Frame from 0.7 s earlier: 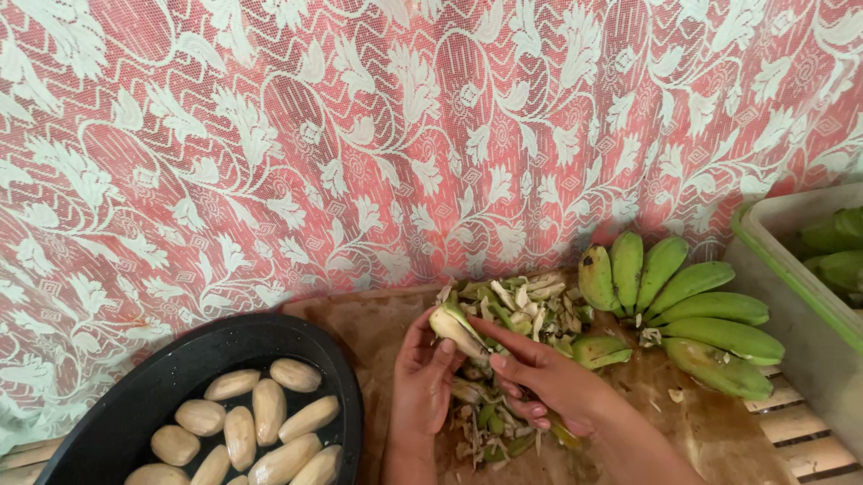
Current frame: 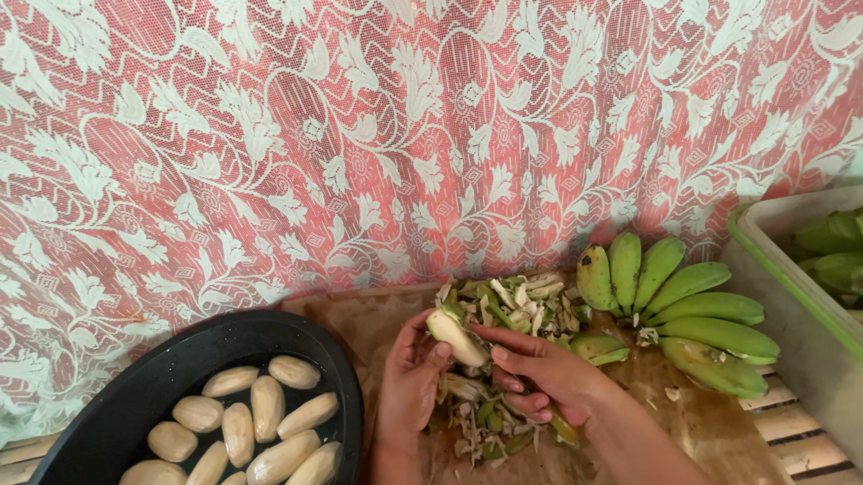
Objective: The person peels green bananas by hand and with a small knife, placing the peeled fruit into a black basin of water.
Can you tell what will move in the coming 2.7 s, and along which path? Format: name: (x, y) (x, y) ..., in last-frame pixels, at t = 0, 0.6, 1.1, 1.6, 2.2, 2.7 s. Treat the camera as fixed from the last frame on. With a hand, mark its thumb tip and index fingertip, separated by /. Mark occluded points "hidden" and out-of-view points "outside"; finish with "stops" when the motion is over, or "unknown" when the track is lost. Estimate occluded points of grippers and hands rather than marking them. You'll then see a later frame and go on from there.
small knife with yellow handle: (523, 387) (521, 389) (521, 385) (528, 380) (546, 364) (513, 372)
left hand: (445, 344)/(436, 314) (432, 338)/(422, 308) (434, 334)/(429, 304) (455, 346)/(453, 315) (461, 338)/(448, 301) (473, 350)/(458, 310)
right hand: (497, 350)/(474, 329) (496, 359)/(470, 328) (495, 352)/(477, 330) (504, 348)/(487, 326) (525, 328)/(522, 306) (485, 365)/(481, 314)

